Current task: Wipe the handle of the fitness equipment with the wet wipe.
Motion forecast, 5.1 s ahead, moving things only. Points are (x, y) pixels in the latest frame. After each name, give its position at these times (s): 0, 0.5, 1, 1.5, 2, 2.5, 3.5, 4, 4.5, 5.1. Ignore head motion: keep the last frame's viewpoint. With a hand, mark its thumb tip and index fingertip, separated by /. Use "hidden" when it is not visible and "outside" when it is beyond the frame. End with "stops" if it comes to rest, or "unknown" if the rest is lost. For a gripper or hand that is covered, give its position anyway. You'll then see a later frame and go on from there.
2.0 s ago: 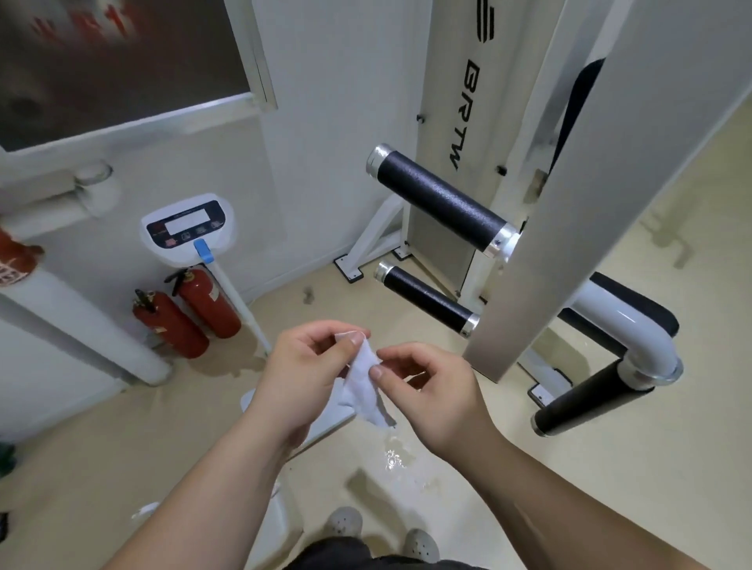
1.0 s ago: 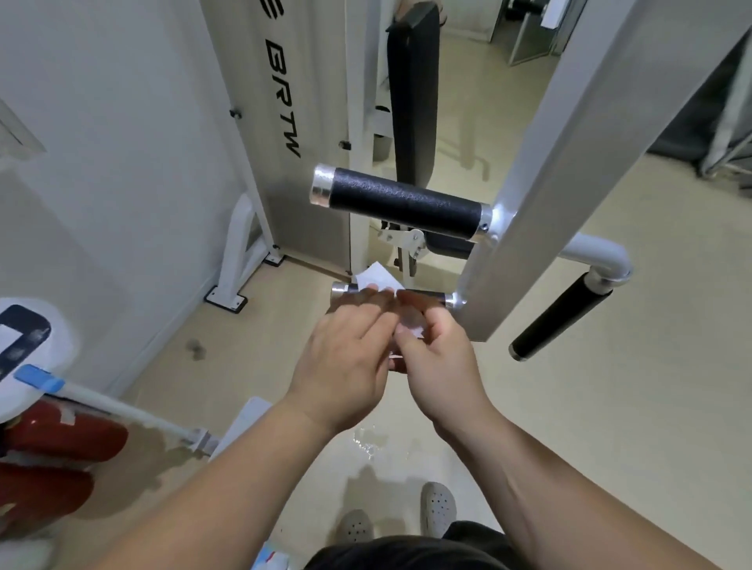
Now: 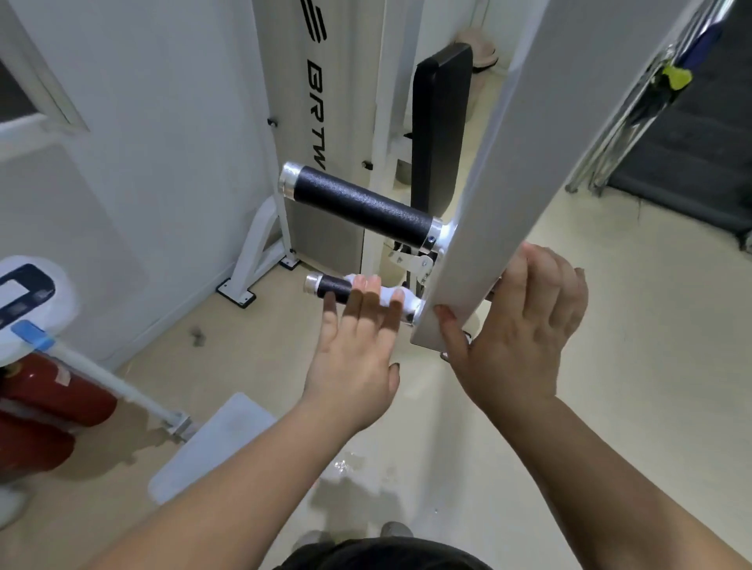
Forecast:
white wet wipe: (383, 295) (372, 298) (363, 316) (352, 338) (330, 315) (354, 317) (324, 312) (322, 306) (332, 293) (383, 278)
left hand: (391, 364)/(388, 290) (364, 361)/(366, 291) (392, 392)/(356, 322) (412, 360)/(361, 317) (372, 356)/(368, 327) (358, 334)/(364, 327) (387, 335)/(341, 297) (380, 329)/(339, 289) (389, 334)/(351, 288) (387, 336)/(387, 296)
right hand: (451, 298)/(524, 245) (462, 318)/(521, 249) (460, 337)/(514, 259) (461, 332)/(519, 257) (461, 343)/(520, 265) (454, 354)/(518, 270) (452, 347)/(519, 263) (453, 342)/(518, 261) (443, 337)/(516, 255) (421, 309)/(523, 249)

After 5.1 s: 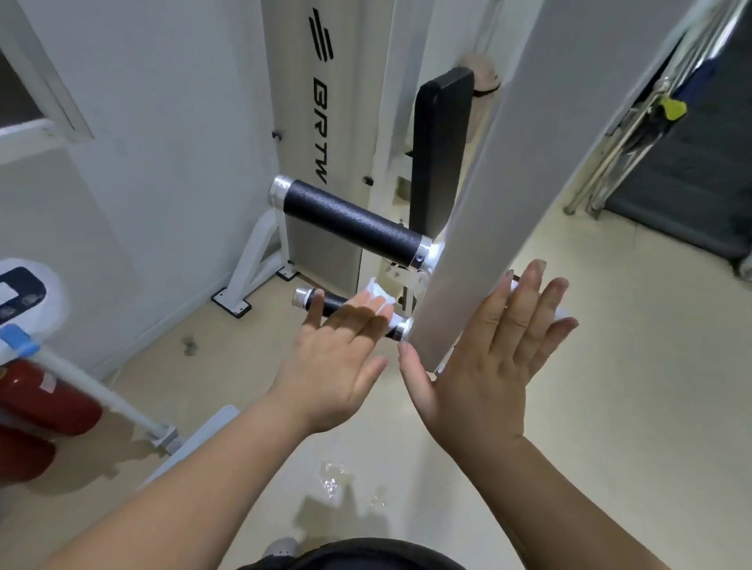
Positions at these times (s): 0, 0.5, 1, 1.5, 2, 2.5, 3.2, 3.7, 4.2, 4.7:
white wet wipe: (376, 295) (344, 302) (358, 330) (369, 338) (355, 330) (346, 315) (333, 296) (235, 256) (342, 220) (333, 222)
left hand: (378, 354)/(379, 312) (320, 355)/(351, 307) (301, 377)/(356, 324) (318, 381)/(378, 331) (356, 352)/(399, 333) (352, 358)/(393, 300) (314, 298)/(326, 295) (187, 228)/(191, 201) (342, 252)/(344, 212) (309, 268)/(325, 185)
right hand: (412, 328)/(516, 272) (421, 349)/(478, 313) (404, 358)/(464, 311) (399, 362)/(467, 318) (390, 360)/(468, 308) (373, 350)/(456, 301) (386, 375)/(447, 309) (430, 343)/(513, 253) (430, 347)/(508, 253) (422, 342)/(498, 250)

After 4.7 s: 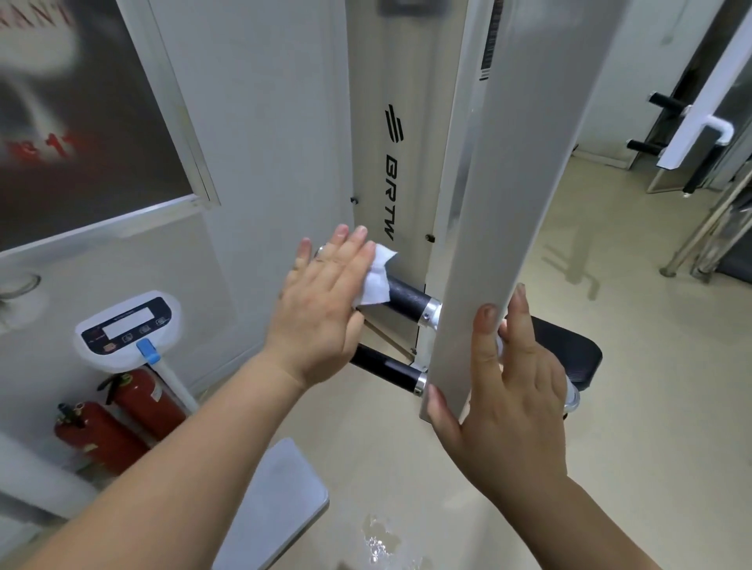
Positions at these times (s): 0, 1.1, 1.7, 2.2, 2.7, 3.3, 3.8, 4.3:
white wet wipe: (369, 273) (362, 264) (381, 270) (392, 283) (401, 289) (367, 261) (360, 252) (412, 283)
left hand: (348, 307)/(365, 245) (355, 309)/(351, 248) (354, 318)/(372, 253) (360, 320)/(394, 263) (431, 320)/(388, 268) (407, 294)/(360, 252) (404, 272)/(345, 240) (468, 295)/(386, 262)
right hand: (435, 376)/(491, 300) (441, 365)/(497, 298) (446, 366)/(495, 295) (446, 374)/(493, 298) (437, 376)/(490, 301) (453, 363)/(497, 289) (438, 361)/(494, 286) (466, 395)/(484, 302)

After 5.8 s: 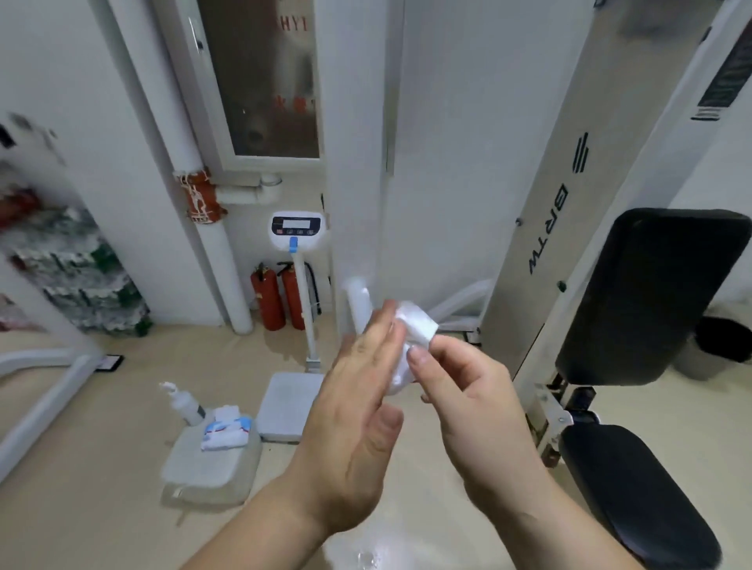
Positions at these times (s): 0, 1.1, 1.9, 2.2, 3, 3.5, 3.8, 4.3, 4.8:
white wet wipe: (408, 340) (393, 280) (372, 193) (354, 179) (347, 210) (365, 255) (358, 280) (346, 278) (345, 266)
left hand: (397, 384)/(396, 320) (389, 259)/(332, 215) (365, 222)/(371, 200) (375, 219)/(360, 205) (368, 222)/(341, 214) (379, 256)/(351, 219) (380, 277)/(345, 239) (368, 279)/(330, 246) (368, 280)/(322, 247)
right hand: (406, 347)/(410, 378) (400, 279)/(392, 265) (392, 220)/(342, 209) (361, 196)/(325, 189) (374, 247)/(332, 227) (383, 279)/(367, 267) (363, 316)/(347, 292) (350, 306)/(334, 293) (347, 291)/(334, 280)

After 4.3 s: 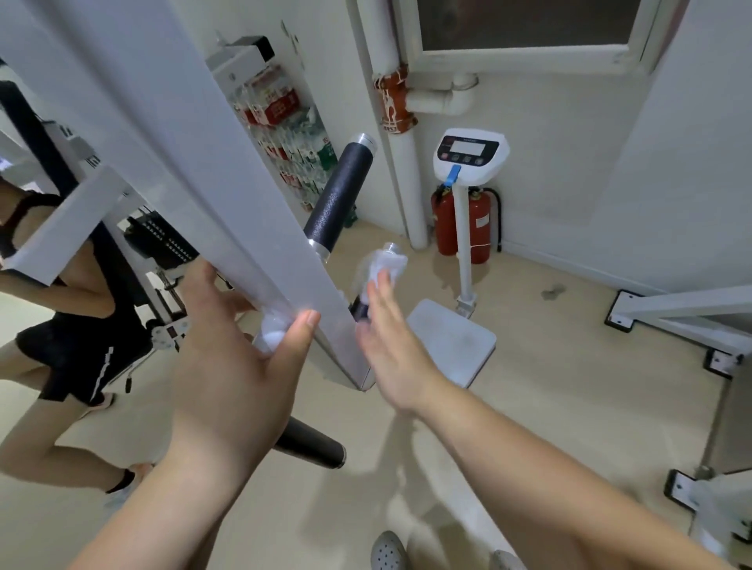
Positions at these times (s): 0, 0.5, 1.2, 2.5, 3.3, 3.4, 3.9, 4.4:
white wet wipe: (383, 270) (392, 253) (444, 444) hidden hidden hidden hidden hidden
left hand: (312, 314)/(242, 263) (322, 312)/(250, 255) (267, 499)/(238, 417) unknown
right hand: (353, 316)/(374, 282) (365, 293)/(383, 264) (406, 494)/(460, 417) unknown

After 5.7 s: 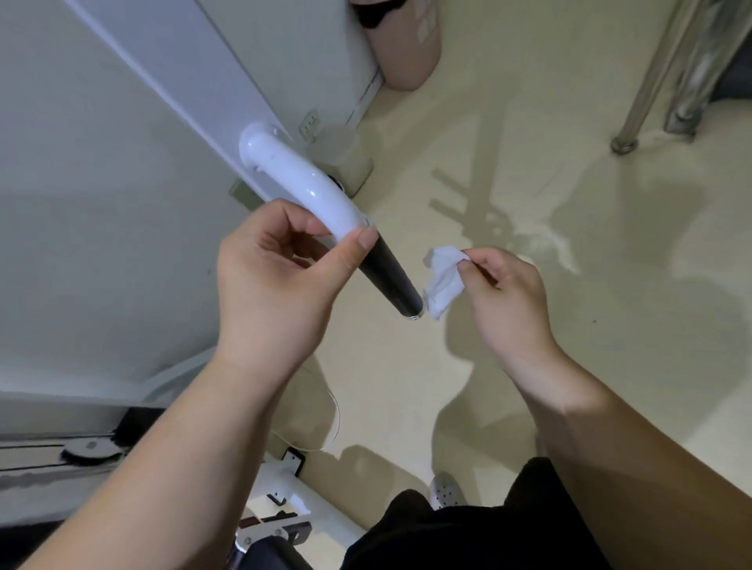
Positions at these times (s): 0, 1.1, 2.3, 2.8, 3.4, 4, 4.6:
white wet wipe: (444, 280) (386, 262) (392, 263) (403, 287) (376, 256) (391, 286) (443, 308)
left hand: (365, 229)/(334, 236) (352, 237)/(324, 258) (365, 228)/(336, 247) (365, 223)/(341, 249) (353, 244)/(331, 262) (358, 292)/(362, 304) (425, 336)/(438, 318)
right hand: (469, 264)/(451, 268) (382, 333)/(381, 255) (372, 363)/(382, 264) (414, 382)/(397, 293) (393, 363)/(368, 261) (460, 314)/(390, 263) (488, 273)/(435, 279)

